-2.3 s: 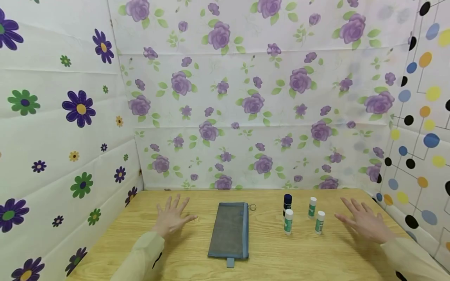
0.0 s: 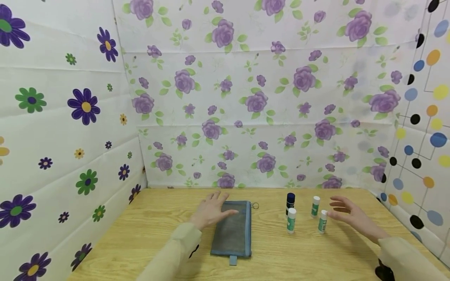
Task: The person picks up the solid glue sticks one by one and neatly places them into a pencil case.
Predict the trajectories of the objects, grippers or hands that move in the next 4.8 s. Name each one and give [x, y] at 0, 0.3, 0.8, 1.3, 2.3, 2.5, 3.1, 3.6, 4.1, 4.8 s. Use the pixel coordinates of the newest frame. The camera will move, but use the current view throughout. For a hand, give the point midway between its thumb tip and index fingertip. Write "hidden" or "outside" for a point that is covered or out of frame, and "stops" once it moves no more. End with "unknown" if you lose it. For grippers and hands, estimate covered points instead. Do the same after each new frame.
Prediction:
white and green glue stick: [323, 221] [323, 221] [323, 221] [323, 221] [323, 221] [323, 221] [324, 220] [324, 218] [326, 215] [322, 206]
left hand: [230, 200] [234, 204] [243, 205] [247, 209] [248, 217] [248, 218] [245, 217] stops
right hand: [325, 202] [322, 206] [321, 210] [319, 211] [317, 213] [317, 213] [316, 215] [318, 213] [320, 209] [317, 199]

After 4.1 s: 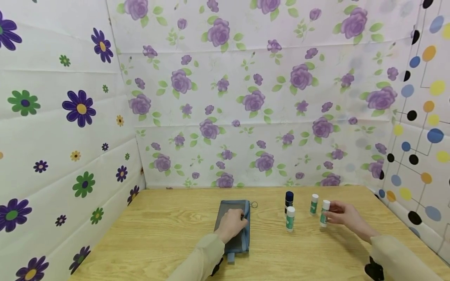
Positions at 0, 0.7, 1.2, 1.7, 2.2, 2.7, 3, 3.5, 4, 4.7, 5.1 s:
white and green glue stick: [325, 213] [320, 204] [316, 199] [308, 194] [297, 189] [284, 187] [275, 188] [266, 192] [260, 198] [255, 210] [253, 211]
right hand: [319, 207] [316, 197] [312, 192] [303, 187] [292, 185] [279, 181] [271, 182] [262, 188] [255, 192] [250, 203] [249, 205]

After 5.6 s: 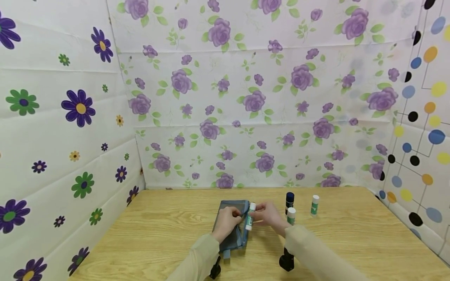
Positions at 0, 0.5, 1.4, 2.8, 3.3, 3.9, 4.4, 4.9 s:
white and green glue stick: [250, 217] [247, 220] [246, 224] [241, 225] stops
right hand: [246, 210] [244, 214] [242, 219] [240, 219] [240, 217] [242, 207] [249, 196] [257, 189]

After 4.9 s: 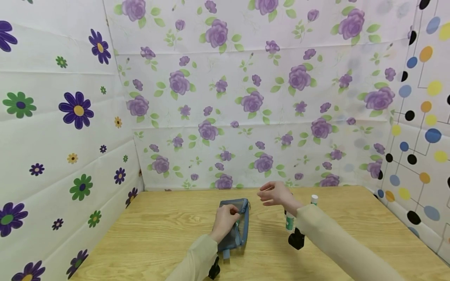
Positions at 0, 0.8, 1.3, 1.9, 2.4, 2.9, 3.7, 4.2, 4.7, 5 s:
right hand: [256, 190] [271, 182] [277, 183] [284, 187] [287, 194] [289, 200] [289, 207] [286, 209] [285, 212] [285, 214]

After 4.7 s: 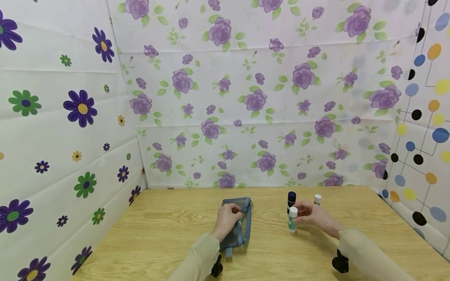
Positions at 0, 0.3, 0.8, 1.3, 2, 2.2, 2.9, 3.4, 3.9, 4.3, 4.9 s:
white and green glue stick: [292, 219] [292, 220] [292, 218] [290, 216] [286, 212] [284, 212] [276, 210] [272, 209] [270, 208] [268, 209] [265, 209]
right hand: [288, 212] [287, 214] [286, 211] [285, 210] [281, 206] [279, 205] [272, 203] [267, 202] [265, 201] [264, 200] [260, 201]

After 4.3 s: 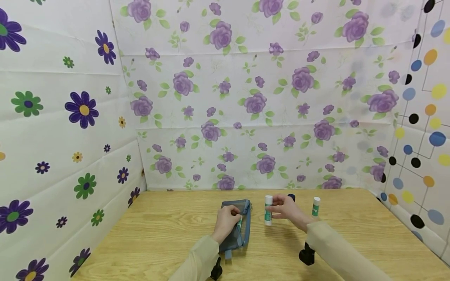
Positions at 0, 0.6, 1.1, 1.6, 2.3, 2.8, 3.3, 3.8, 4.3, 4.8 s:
white and green glue stick: [268, 211] [265, 211] [262, 213] [260, 213] [254, 218] [250, 220] [247, 222] stops
right hand: [263, 202] [260, 203] [257, 204] [255, 205] [249, 210] [246, 211] [242, 214] [240, 216] stops

